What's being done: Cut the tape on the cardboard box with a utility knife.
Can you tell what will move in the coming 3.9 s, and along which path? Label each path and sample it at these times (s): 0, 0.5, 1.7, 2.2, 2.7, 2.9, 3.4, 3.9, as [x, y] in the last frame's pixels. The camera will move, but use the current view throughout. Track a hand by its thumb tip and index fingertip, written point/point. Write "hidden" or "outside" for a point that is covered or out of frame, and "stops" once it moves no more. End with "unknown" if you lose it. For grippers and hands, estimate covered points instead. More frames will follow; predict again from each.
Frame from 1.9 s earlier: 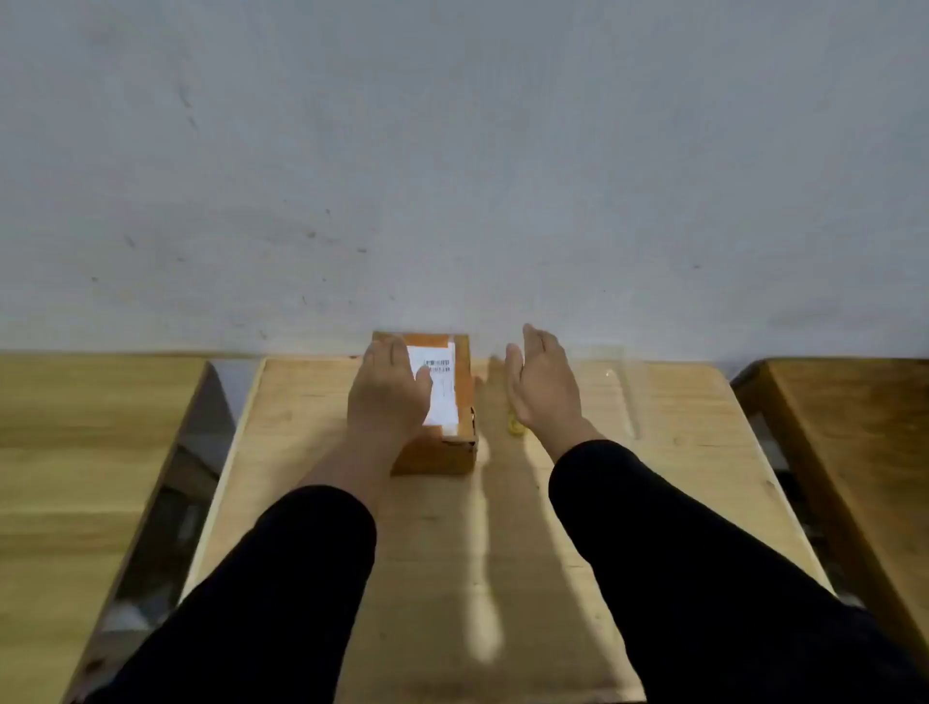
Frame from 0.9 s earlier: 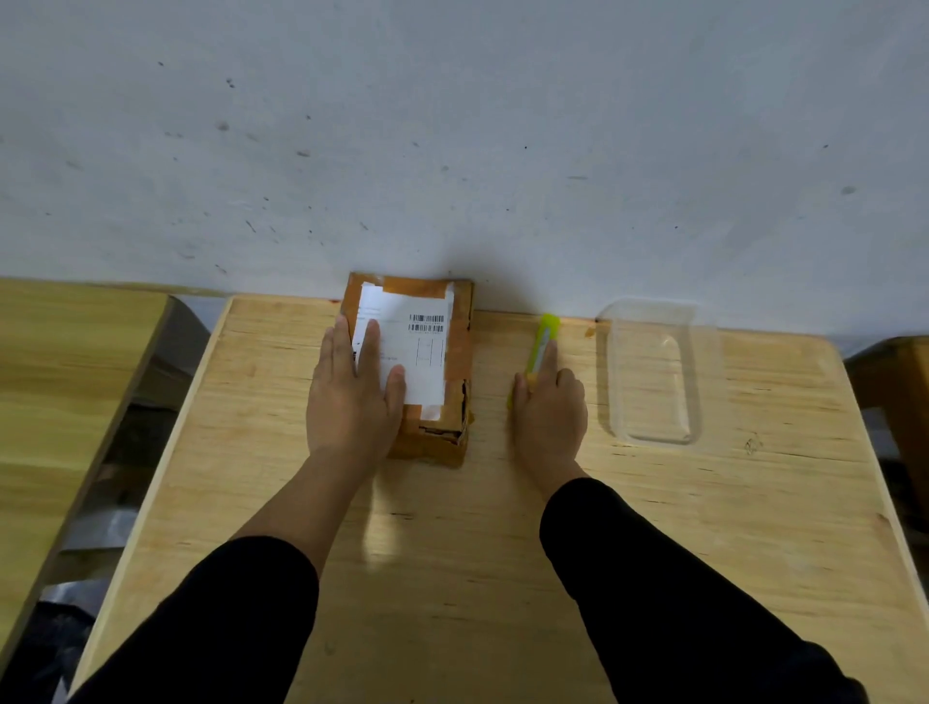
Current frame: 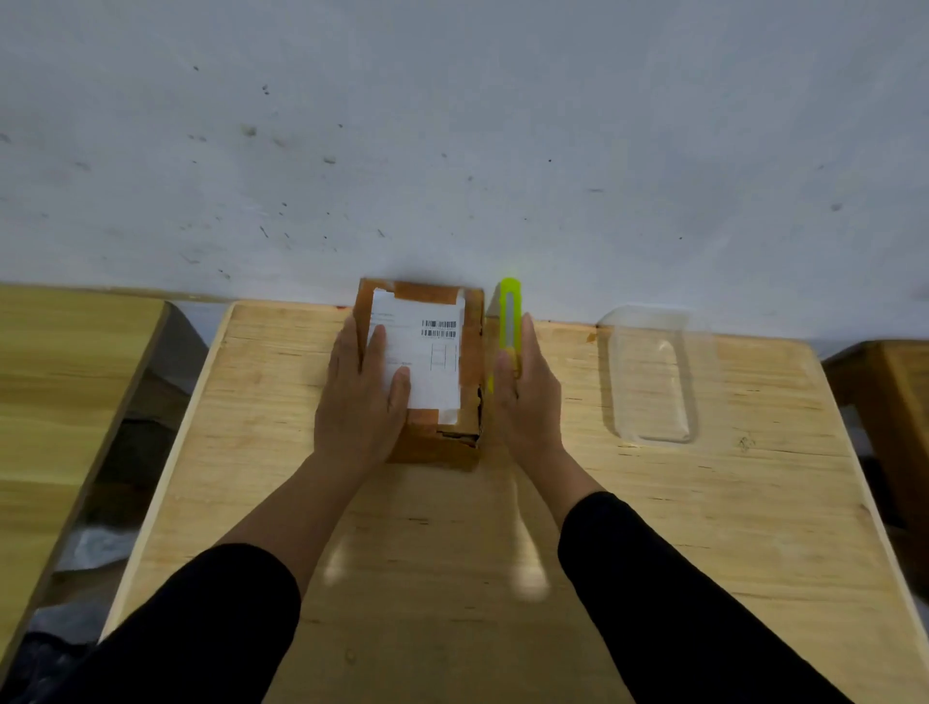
cardboard box with white label: [418, 370] [414, 383] [382, 568] [383, 573] [392, 562] [389, 563] [391, 554] [389, 555]
yellow-green utility knife: [508, 327] [446, 358] [352, 625] [363, 609] [394, 512] [399, 496] [388, 492] [461, 499]
left hand: [402, 365]/[375, 320] [382, 376]/[352, 326] [341, 538]/[315, 467] [340, 534]/[310, 463] [349, 529]/[317, 457] [347, 530]/[314, 457] [347, 515]/[309, 456] [344, 509]/[307, 455]
right hand: [506, 348]/[530, 311] [462, 370]/[481, 337] [447, 560]/[437, 487] [440, 538]/[428, 485] [451, 446]/[413, 428] [448, 435]/[413, 419] [431, 430]/[392, 420] [490, 440]/[452, 433]

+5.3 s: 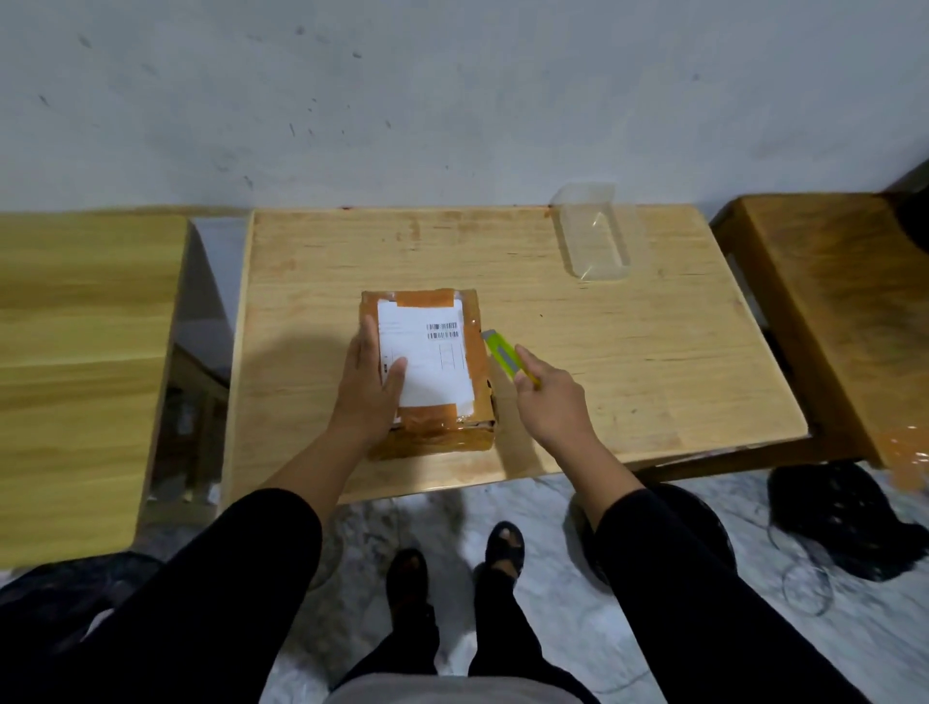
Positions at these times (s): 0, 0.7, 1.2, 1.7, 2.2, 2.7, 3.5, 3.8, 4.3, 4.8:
yellow-green utility knife: [509, 359] [512, 381] [522, 401] [453, 422] [469, 418] [511, 362] [499, 382] [501, 390] [504, 392] [532, 301]
right hand: [523, 369]/[518, 340] [528, 389]/[515, 359] [543, 408]/[524, 378] [479, 420]/[442, 404] [501, 404]/[454, 398] [525, 374]/[512, 340] [499, 404]/[498, 359] [500, 410]/[498, 356] [503, 417]/[516, 368] [531, 322]/[543, 297]

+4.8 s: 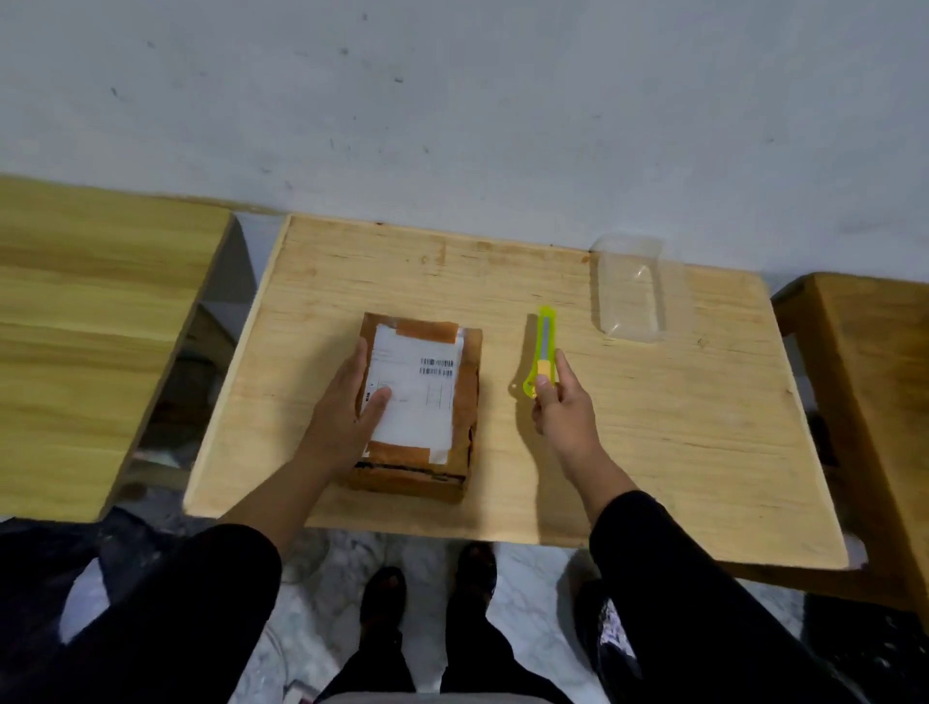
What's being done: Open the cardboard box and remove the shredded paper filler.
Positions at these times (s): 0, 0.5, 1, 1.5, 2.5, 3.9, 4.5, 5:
cardboard box with white label: [415, 404] [420, 402] [417, 403] [411, 406] [455, 374] [468, 363] stops
yellow-green utility knife: [543, 351] [552, 292] stops
bunch of white shredded paper: hidden hidden hidden hidden [417, 410] [464, 371] [461, 382] [470, 378]
left hand: [387, 384]/[362, 335] [388, 383]/[366, 334] [388, 386]/[364, 336] [391, 425]/[356, 367] [391, 394]/[379, 356] [444, 403]/[463, 317] [449, 399]/[456, 329] [466, 404]/[459, 325]
right hand: [535, 374]/[557, 349] [546, 304]/[557, 293] [475, 325]/[469, 303] [451, 342]/[440, 322] [480, 421]/[538, 390] [480, 418]/[481, 321] [477, 393]/[471, 329] [484, 407]/[476, 326]

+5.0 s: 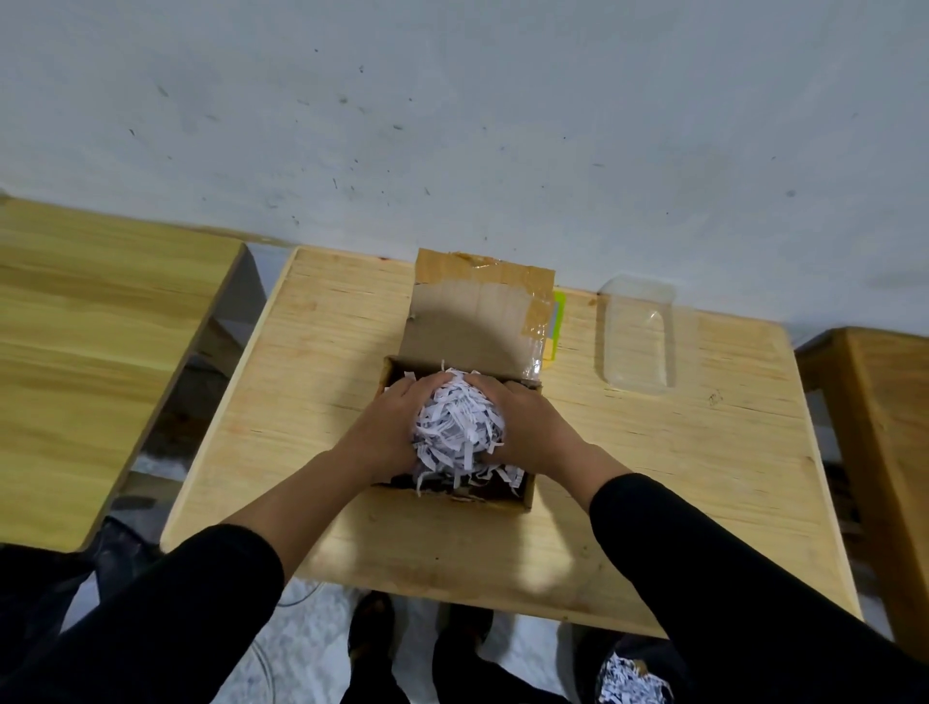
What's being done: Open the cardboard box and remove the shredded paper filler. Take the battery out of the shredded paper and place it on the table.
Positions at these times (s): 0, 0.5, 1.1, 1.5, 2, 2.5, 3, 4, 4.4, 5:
bunch of white shredded paper: [457, 428] [461, 408] [593, 375] [673, 448] [644, 467] [656, 476] [635, 480] stops
left hand: [450, 456]/[448, 372] [451, 417]/[452, 343] [560, 393]/[598, 289] [672, 471]/[678, 383] [655, 489]/[640, 418] [661, 462]/[648, 408] [504, 475]/[492, 473] [393, 444]/[356, 404] stops
right hand: [469, 460]/[468, 373] [477, 447]/[464, 348] [617, 433]/[627, 308] [711, 490]/[706, 390] [682, 496]/[694, 424] [733, 465]/[737, 426] [616, 467]/[618, 424] [489, 429]/[484, 403] [485, 430]/[479, 421] [479, 429]/[474, 428]

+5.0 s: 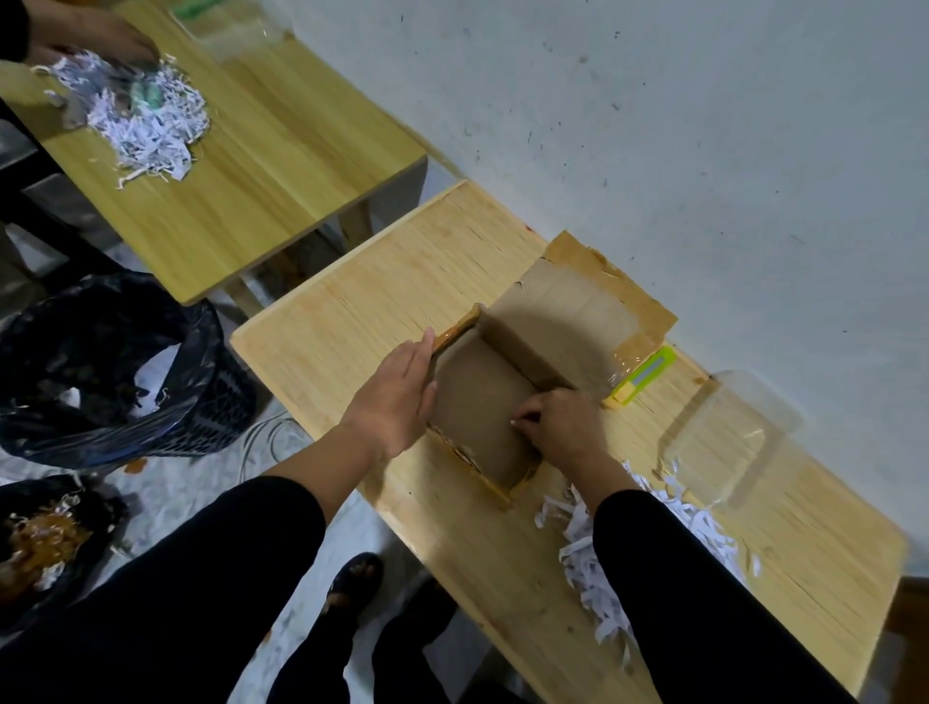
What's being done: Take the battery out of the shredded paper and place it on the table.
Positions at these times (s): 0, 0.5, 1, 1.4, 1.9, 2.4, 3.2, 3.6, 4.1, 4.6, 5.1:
bunch of white shredded paper: [617, 552] [617, 552] [617, 552] [617, 552] [653, 566] [674, 596] [647, 578] [657, 584] [625, 582] [631, 591] [638, 596]
small white paper scrap: [514, 422] [545, 414] [629, 451] hidden hidden hidden hidden hidden hidden hidden hidden
left hand: [438, 376]/[430, 323] [439, 379]/[431, 325] [436, 393]/[438, 345] [543, 481]/[562, 451] [622, 577]/[661, 541] [649, 584]/[690, 541] [645, 590]/[649, 536] [668, 589]/[680, 553] [652, 554]/[663, 535] [671, 600]/[676, 576] [677, 602]/[677, 592]
right hand: [514, 417]/[512, 414] [544, 390]/[544, 383] [627, 456]/[631, 451] [706, 599]/[696, 572] [673, 615]/[692, 586] [760, 645]/[745, 597] [745, 603]/[732, 572] [702, 598]/[698, 567] [730, 609]/[712, 575] [696, 619]/[699, 578] [709, 631]/[713, 597]

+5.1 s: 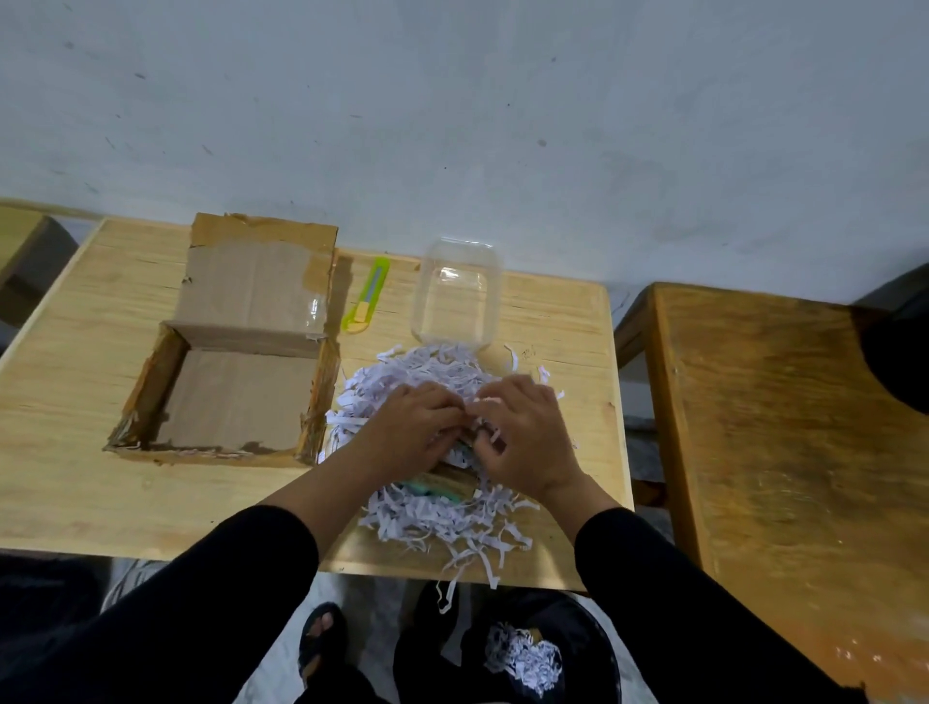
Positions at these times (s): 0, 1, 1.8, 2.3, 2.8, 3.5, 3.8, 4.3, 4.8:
green and brown battery pack: [481, 437] [482, 438] [484, 438] [483, 441] [494, 434] [548, 361] [575, 332] [553, 313] [551, 314]
left hand: [457, 431]/[463, 425] [463, 420]/[464, 394] [445, 393]/[449, 393] [437, 395]/[449, 396] [437, 418]/[449, 396] [438, 421]/[451, 398] [437, 427]/[450, 406] [436, 424]/[453, 405] [438, 427]/[444, 420]
right hand: [482, 432]/[475, 409] [513, 413]/[511, 395] [500, 467]/[503, 447] [505, 444]/[503, 430] [494, 459]/[506, 425] [558, 396]/[577, 367] [577, 355]/[597, 337] [556, 333]/[575, 322] [522, 390]/[518, 380]

